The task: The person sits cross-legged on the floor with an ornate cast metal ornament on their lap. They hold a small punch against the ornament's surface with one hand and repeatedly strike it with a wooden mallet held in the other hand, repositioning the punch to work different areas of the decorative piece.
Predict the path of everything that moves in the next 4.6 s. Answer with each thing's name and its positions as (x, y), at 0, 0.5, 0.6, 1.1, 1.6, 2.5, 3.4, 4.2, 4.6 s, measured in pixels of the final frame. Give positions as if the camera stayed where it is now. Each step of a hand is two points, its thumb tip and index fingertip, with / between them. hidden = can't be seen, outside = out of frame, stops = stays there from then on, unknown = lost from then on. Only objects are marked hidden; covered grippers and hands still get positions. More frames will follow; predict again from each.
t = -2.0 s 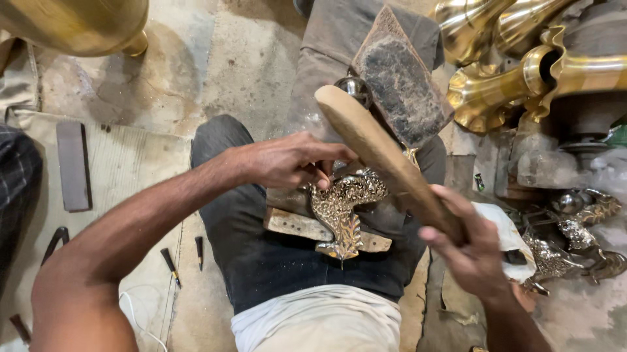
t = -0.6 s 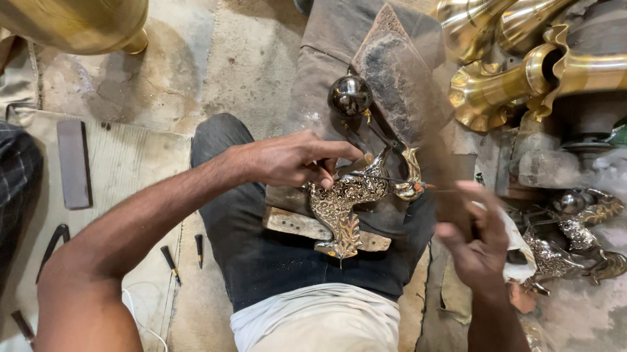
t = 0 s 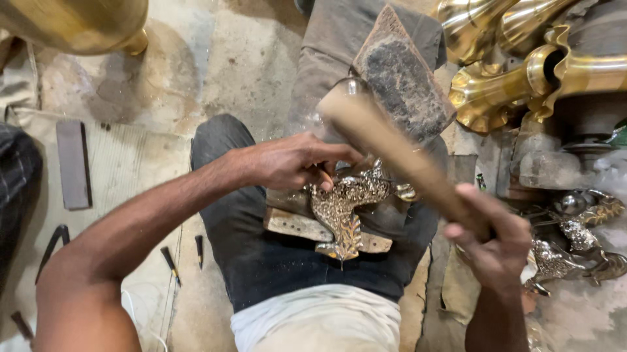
long wooden mallet stick: (404, 161) (392, 165) (434, 141) (406, 155) (402, 149) (403, 128) (453, 116) (453, 117) (406, 128)
small metal punch: (351, 168) (340, 168) (350, 171) (347, 173) (349, 148) (350, 145) (342, 145) (346, 151) (348, 154)
left hand: (332, 182)/(367, 162) (327, 183)/(367, 159) (326, 183)/(365, 160) (320, 183)/(358, 162) (337, 177)/(354, 141) (337, 168)/(354, 130) (332, 172)/(349, 135) (330, 175)/(350, 141) (332, 179)/(351, 145)
right hand: (443, 231)/(458, 190) (420, 229)/(437, 188) (456, 221)/(480, 179) (434, 239)/(460, 203) (420, 212)/(443, 175) (443, 190)/(455, 153) (471, 185)/(482, 140) (461, 195)/(477, 153) (444, 204)/(460, 164)

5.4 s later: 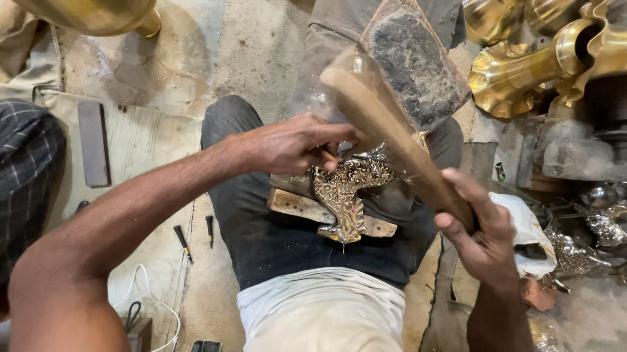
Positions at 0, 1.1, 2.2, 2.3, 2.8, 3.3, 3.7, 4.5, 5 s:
long wooden mallet stick: (400, 145) (455, 151) (434, 146) (519, 135) (502, 144) (499, 146) (424, 159) (425, 163) (417, 166)
small metal punch: (350, 152) (374, 156) (374, 156) (375, 156) (376, 156) (378, 158) (377, 161) stops
left hand: (335, 164)/(368, 139) (349, 179)/(376, 149) (349, 177)/(375, 149) (350, 179)/(374, 151) (352, 179)/(375, 150) (351, 179)/(376, 151) (353, 182)/(378, 154) (356, 183)/(380, 160) (355, 181)/(381, 158)
right hand: (433, 218)/(447, 177) (427, 225)/(436, 203) (436, 222)/(444, 195) (460, 226)/(461, 195) (457, 229)/(457, 195) (454, 228)/(457, 193) (423, 228)/(433, 200) (421, 233)/(432, 208) (418, 238)/(430, 217)

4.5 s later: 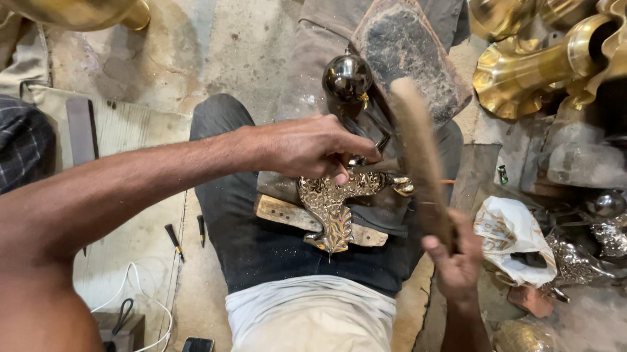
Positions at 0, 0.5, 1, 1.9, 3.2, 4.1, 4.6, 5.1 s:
long wooden mallet stick: (424, 164) (416, 167) (527, 170) (416, 166) (565, 156) (394, 46) (358, 52) (328, 58)
small metal punch: (375, 166) (374, 168) (377, 167) (374, 167) (270, 141) (317, 151) (322, 153) (320, 156)
left hand: (350, 186)/(375, 162) (349, 184)/(376, 161) (349, 183)/(378, 157) (350, 183)/(377, 160) (300, 162)/(284, 139) (341, 165)/(321, 146) (346, 167)/(327, 154) (343, 168)/(324, 156)
right hand: (418, 237)/(430, 211) (414, 242)/(427, 220) (455, 241)/(447, 222) (429, 243)/(439, 225) (485, 189)/(506, 170) (447, 70)/(442, 66) (470, 56)/(468, 54) (469, 59)/(473, 61)

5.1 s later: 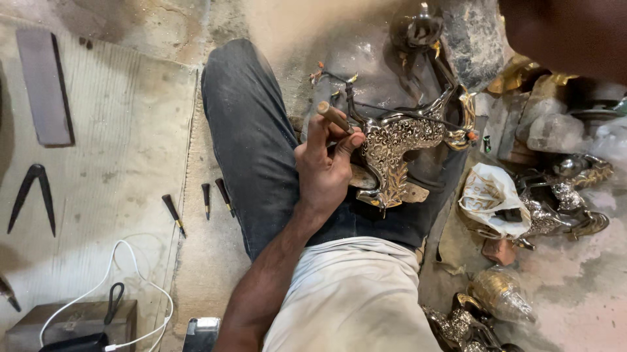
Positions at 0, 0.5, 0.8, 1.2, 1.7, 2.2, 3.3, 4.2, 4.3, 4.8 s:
long wooden mallet stick: (343, 15) (385, 45) (380, 19) (394, 51) (415, 54) (348, 4) (442, 107) (399, 112) (442, 102) (411, 96)
small metal punch: (337, 119) (335, 124) (337, 124) (339, 131) (332, 116) (333, 103) (383, 116) (356, 124) (362, 114) (368, 114)
left hand: (360, 133)/(343, 119) (356, 136)/(340, 126) (356, 137)/(342, 121) (353, 139)/(344, 123) (358, 122)/(336, 94) (356, 127)/(339, 93) (350, 129)/(393, 103) (332, 128)/(372, 109) (332, 128)/(369, 102) (325, 130)/(376, 102)
right hand: (487, 28)/(489, 30) (496, 39)/(493, 26) (495, 44)/(477, 23) (500, 51)/(481, 30) (507, 50)/(478, 11) (484, 5)/(481, 6) (435, 179)/(473, 150) (429, 180)/(458, 140) (450, 181)/(486, 140) (433, 173)/(467, 133)

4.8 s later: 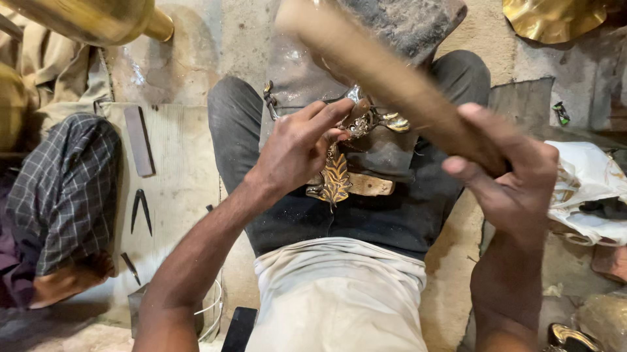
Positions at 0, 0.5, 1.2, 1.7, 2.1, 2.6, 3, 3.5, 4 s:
long wooden mallet stick: (392, 83) (397, 84) (408, 79) (379, 91) (376, 59) (365, 91) (449, 43) (388, 65) (376, 88)
small metal punch: (355, 111) (357, 114) (363, 117) (333, 119) (340, 113) (341, 118) (345, 111) (350, 109) (349, 116)
left hand: (319, 135)/(352, 99) (320, 135)/(355, 100) (327, 134)/(359, 103) (331, 131)/(327, 102) (335, 128)/(335, 97) (332, 129)/(338, 101) (335, 129)/(340, 97) (334, 132)/(342, 97) (332, 134)/(344, 99)
right hand: (441, 162)/(474, 109) (449, 165)/(483, 108) (444, 171)/(477, 116) (444, 153)/(456, 97) (457, 127)/(470, 58) (435, 144)/(427, 85) (459, 135)/(481, 64) (457, 136)/(481, 74) (466, 155)/(475, 116)

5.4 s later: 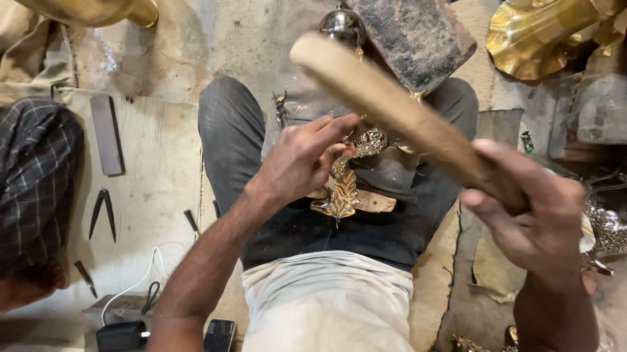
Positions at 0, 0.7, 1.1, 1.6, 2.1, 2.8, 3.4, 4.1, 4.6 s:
long wooden mallet stick: (407, 119) (408, 127) (464, 100) (452, 105) (398, 115) (515, 82) (518, 86) (404, 107) (510, 98)
small metal punch: (355, 132) (355, 136) (371, 132) (360, 120) (356, 131) (365, 125) (362, 124) (359, 126) (367, 120)
left hand: (330, 149)/(357, 117) (328, 144)/(365, 121) (331, 144)/(372, 119) (345, 135)/(368, 107) (335, 137)/(363, 117) (331, 138)/(365, 114) (332, 138)/(365, 114) (328, 136)/(366, 111) (347, 133)/(373, 109)
right hand: (459, 194)/(487, 142) (459, 203)/(484, 151) (465, 200)/(494, 158) (470, 205)/(512, 162) (458, 184)/(491, 134) (478, 177)/(521, 128) (478, 175)/(514, 129) (456, 174)/(481, 137) (465, 185)/(497, 134)

